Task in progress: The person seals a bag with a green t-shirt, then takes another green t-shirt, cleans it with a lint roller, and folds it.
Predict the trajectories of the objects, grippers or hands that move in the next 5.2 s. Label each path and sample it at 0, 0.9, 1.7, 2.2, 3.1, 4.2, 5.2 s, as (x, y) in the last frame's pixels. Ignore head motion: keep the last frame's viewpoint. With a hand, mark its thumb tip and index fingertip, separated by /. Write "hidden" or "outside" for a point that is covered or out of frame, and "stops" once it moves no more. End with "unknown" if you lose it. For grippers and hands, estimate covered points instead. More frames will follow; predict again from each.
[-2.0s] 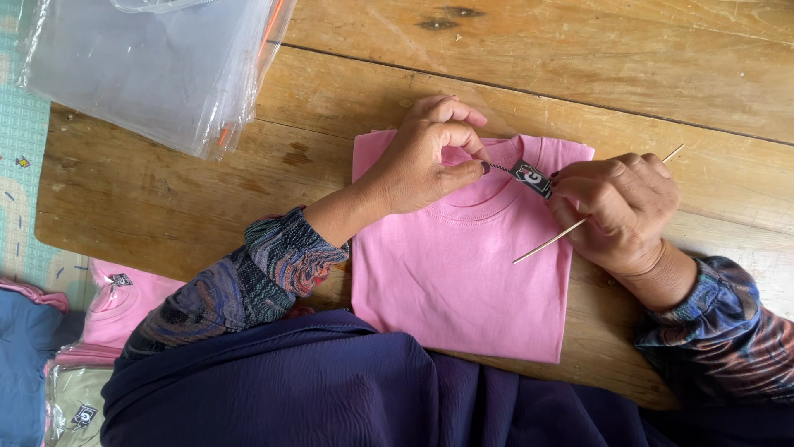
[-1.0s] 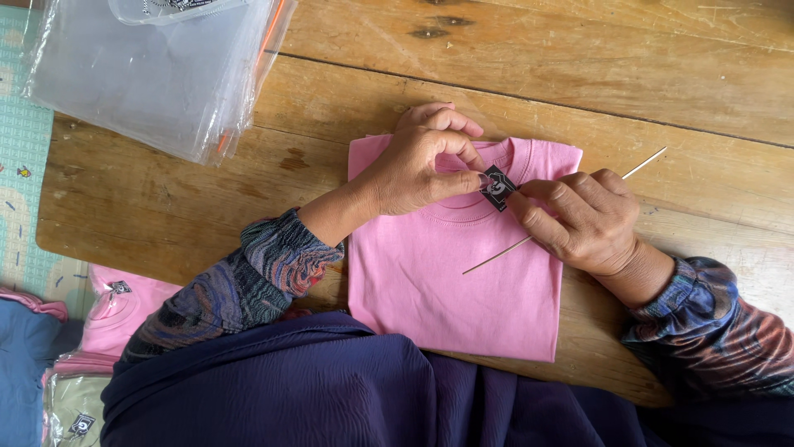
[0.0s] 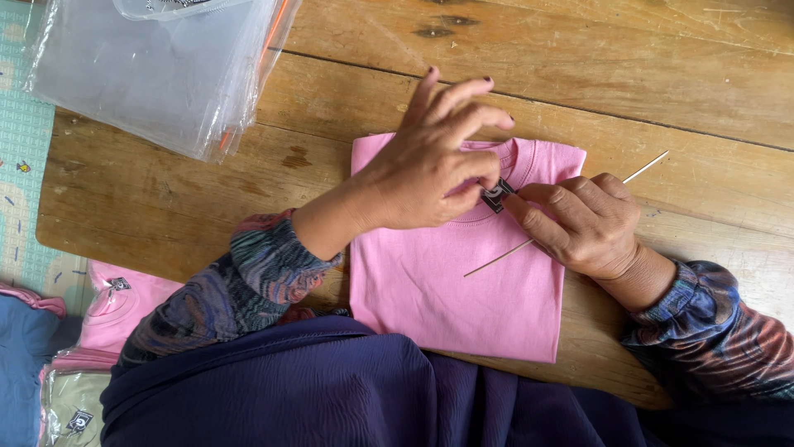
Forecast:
black hang tag with ball chain: (496, 194) (479, 180) stops
thin wooden stick: (567, 220) (616, 123) (664, 51) stops
left hand: (481, 178)/(478, 184) (421, 151)/(448, 164) (441, 155)/(430, 167) (447, 173)/(448, 171) (458, 172)/(466, 166) (454, 156)/(467, 157) (462, 163)/(473, 152)
right hand: (518, 194)/(510, 198) (587, 135)/(585, 96) (496, 199)/(481, 182) (499, 201)/(482, 184) (505, 191)/(487, 183) (497, 199)/(486, 198) (492, 211)/(482, 204)

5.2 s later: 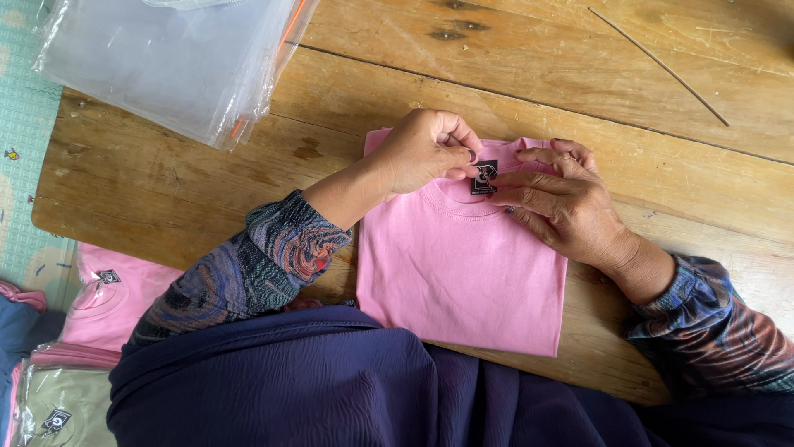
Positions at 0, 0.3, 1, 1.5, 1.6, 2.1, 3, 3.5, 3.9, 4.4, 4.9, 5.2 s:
left hand: (470, 161)/(480, 151) (467, 170)/(485, 156) (469, 163)/(484, 156) (475, 160)/(489, 152) (476, 160)/(490, 148) (484, 159)/(477, 135) (482, 169)/(489, 137) (487, 178)/(494, 145) (493, 164)/(487, 156) (492, 161)/(486, 152) (483, 171)/(490, 136) (471, 164)/(488, 138)
right hand: (501, 204)/(490, 199) (509, 193)/(498, 187) (501, 194)/(496, 189) (494, 171)/(485, 164) (489, 166)/(483, 149) (489, 165)/(493, 161) (493, 166)/(495, 154) (491, 165)/(496, 159) (494, 167)/(502, 164) (486, 172)/(496, 172) (492, 164)/(494, 161) (492, 163)/(494, 158)

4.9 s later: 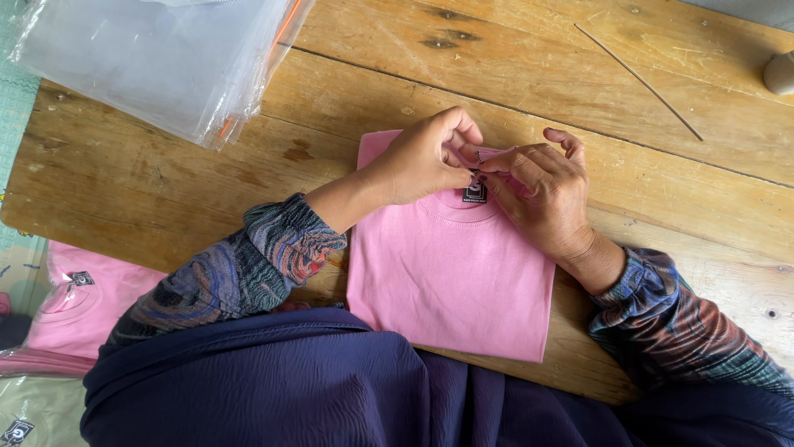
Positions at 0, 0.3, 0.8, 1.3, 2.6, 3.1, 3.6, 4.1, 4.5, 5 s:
left hand: (473, 176)/(480, 142) (462, 169)/(479, 145) (473, 165)/(479, 169) (475, 166)/(474, 175) (456, 184)/(454, 184) (451, 188)/(451, 188) (462, 178)/(463, 178) (478, 166)/(480, 155) (482, 176)/(488, 167) (477, 178)/(478, 164)
right hand: (482, 170)/(484, 167) (482, 169)/(484, 164) (491, 163)/(492, 162) (489, 166)/(489, 164) (502, 162)/(502, 143) (508, 166)/(502, 147) (503, 167)/(491, 152) (503, 169)/(501, 156) (492, 170)/(491, 159) (491, 173)/(503, 148)

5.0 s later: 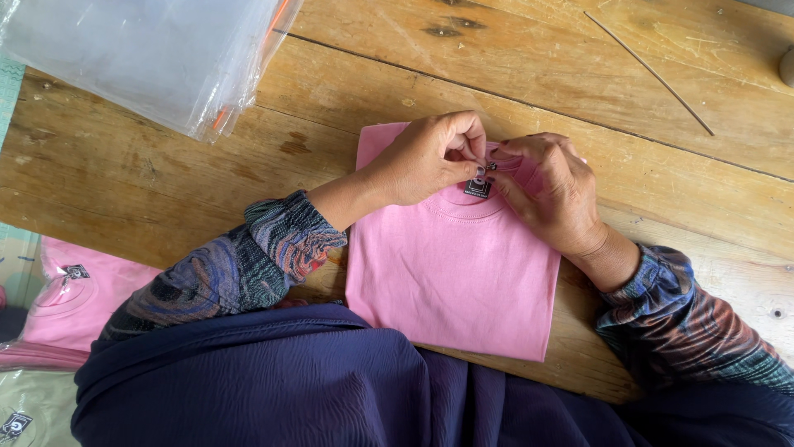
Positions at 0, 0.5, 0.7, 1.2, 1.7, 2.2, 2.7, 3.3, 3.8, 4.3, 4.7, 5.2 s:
right hand: (495, 169)/(509, 144) (494, 170)/(502, 154) (495, 170)/(501, 152) (497, 170)/(507, 141) (497, 172)/(496, 155) (495, 166)/(501, 144) (490, 168)/(495, 153) (492, 171)/(495, 157) (491, 175)/(494, 164) (479, 178)/(476, 165) (484, 176)/(491, 161) (484, 173)/(486, 171)

